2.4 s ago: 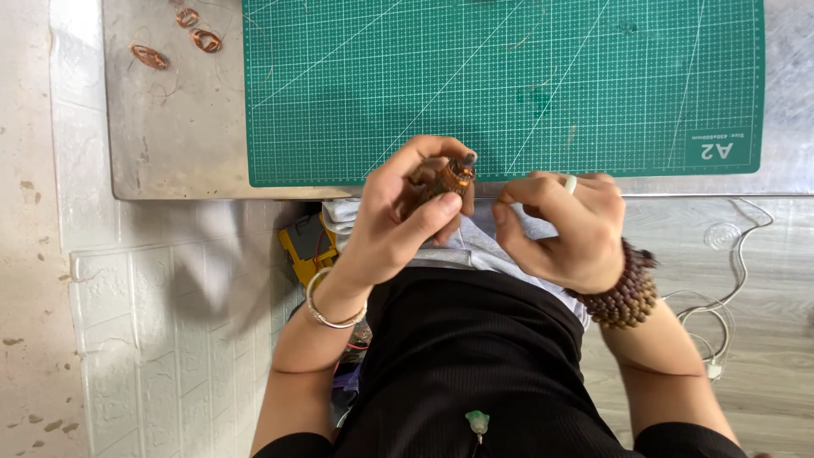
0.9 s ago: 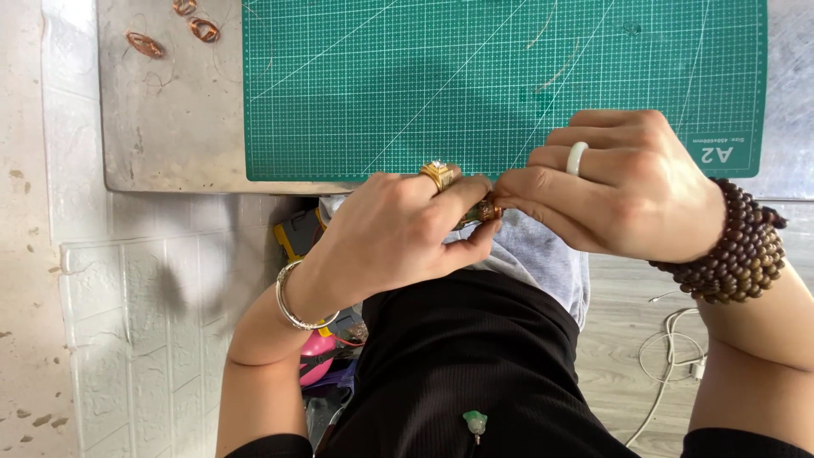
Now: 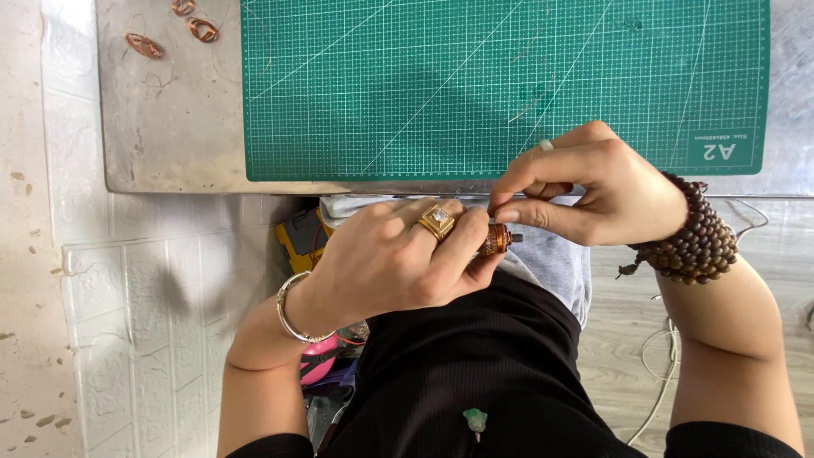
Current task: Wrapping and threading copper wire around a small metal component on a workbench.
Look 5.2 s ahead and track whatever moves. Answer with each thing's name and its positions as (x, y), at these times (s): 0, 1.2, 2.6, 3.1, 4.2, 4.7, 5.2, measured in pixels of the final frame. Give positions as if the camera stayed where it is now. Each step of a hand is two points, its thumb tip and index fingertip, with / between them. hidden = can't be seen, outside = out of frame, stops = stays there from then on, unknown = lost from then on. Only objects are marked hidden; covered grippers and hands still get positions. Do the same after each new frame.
copper-wound motor armature: (491, 239) (477, 241) (420, 260) (412, 308) (418, 183) (424, 150) (419, 174)
flower-shaped metal spool with copper wire: hidden hidden outside outside (588, 19) stops
thin copper wire strand: (493, 214) (499, 216) (518, 177) (522, 198) (454, 180) (463, 165) (460, 176)
left hand: (499, 241)/(466, 221) (503, 253)/(490, 225) (441, 281)/(443, 236) (422, 330)/(430, 286) (442, 202)/(442, 162) (435, 154)/(445, 134) (447, 183)/(444, 140)
right hand: (500, 221)/(495, 209) (502, 217)/(499, 216) (600, 119)/(592, 134) (646, 87)/(637, 103) (464, 183)/(453, 122) (473, 170)/(469, 165) (473, 182)/(468, 186)

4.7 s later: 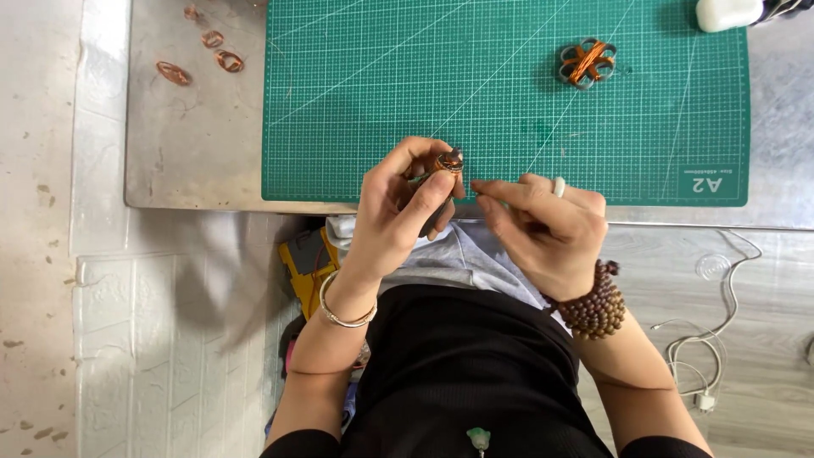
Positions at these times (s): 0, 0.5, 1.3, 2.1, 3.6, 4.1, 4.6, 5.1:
copper-wound motor armature: (436, 174) (431, 196) (475, 242) (485, 261) (469, 218) (483, 233) (469, 240) (445, 201)
thin copper wire strand: (472, 188) (469, 199) (483, 207) (487, 224) (484, 205) (489, 200) (491, 212) (490, 215)
left hand: (447, 178)/(455, 160) (457, 205)/(454, 166) (480, 254)/(463, 234) (496, 271)/(488, 248) (482, 226)/(484, 196) (483, 244)/(471, 223) (480, 250)/(474, 222) (476, 211)/(465, 184)
right hand: (481, 194)/(478, 188) (481, 204)/(477, 208) (489, 207)/(487, 199) (495, 217)/(495, 219) (505, 212)/(490, 213) (499, 197)/(497, 190) (494, 212)/(491, 208) (496, 223)/(496, 213)

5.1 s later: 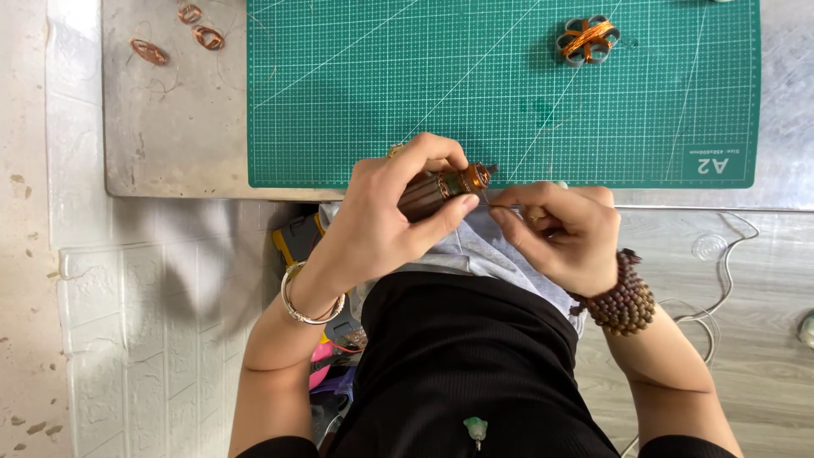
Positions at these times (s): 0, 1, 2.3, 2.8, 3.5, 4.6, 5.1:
copper-wound motor armature: (440, 190) (478, 227) (465, 220) (418, 186) (424, 91) outside outside
flower-shaped metal spool with copper wire: (586, 39) (586, 39) (586, 39) (586, 39) (565, 105) (563, 109) (580, 103)
thin copper wire strand: (488, 204) (489, 195) (481, 205) (483, 203) (526, 117) (512, 95) (510, 21)
left hand: (473, 200)/(462, 171) (483, 232)/(475, 218) (480, 236)/(461, 207) (455, 190)/(440, 169) (431, 95)/(427, 85) (428, 140)/(420, 144) (321, 106)/(307, 114)
right hand: (495, 212)/(494, 201) (497, 191)/(491, 184) (493, 211)/(489, 194) (511, 209)/(508, 197) (619, 112)/(601, 114) (616, 72)/(602, 72) outside

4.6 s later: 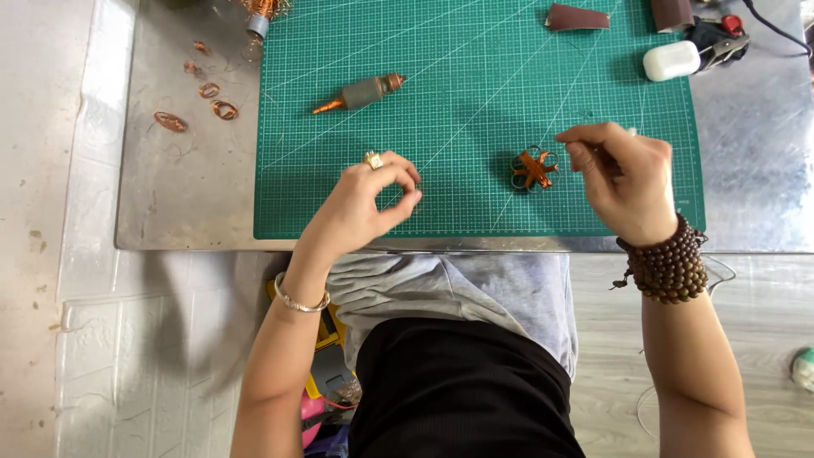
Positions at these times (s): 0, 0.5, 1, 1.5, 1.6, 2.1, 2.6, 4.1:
copper-wound motor armature: (362, 93) (362, 93) (362, 93) (362, 93) (362, 93) (362, 93) (362, 93) outside
flower-shaped metal spool with copper wire: (534, 169) (550, 163) (602, 139) stops
thin copper wire strand: (490, 159) (485, 101) (484, 83) (398, 134) (400, 152) (442, 123) (386, 152) outside
left hand: (419, 197)/(412, 200) (324, 168)/(312, 176) (263, 148)/(256, 158) (386, 149)/(384, 150) (379, 151)/(374, 155) (342, 147)/(331, 155) (375, 145)/(367, 159) outside
right hand: (575, 140)/(563, 141) (675, 36)/(661, 41) (718, 3)/(705, 8) (406, 143)/(401, 135) (414, 148)/(412, 141) (537, 94)/(545, 99) (527, 127)/(542, 49) outside

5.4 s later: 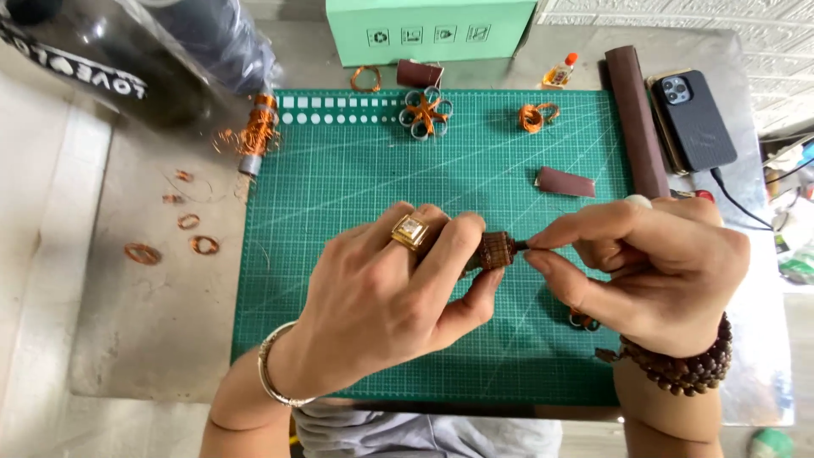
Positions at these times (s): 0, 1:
thin copper wire strand: (525, 248) (510, 263)
left hand: (499, 257)/(464, 240) (488, 266)/(479, 227)
right hand: (535, 245)/(545, 242) (515, 258)/(531, 261)

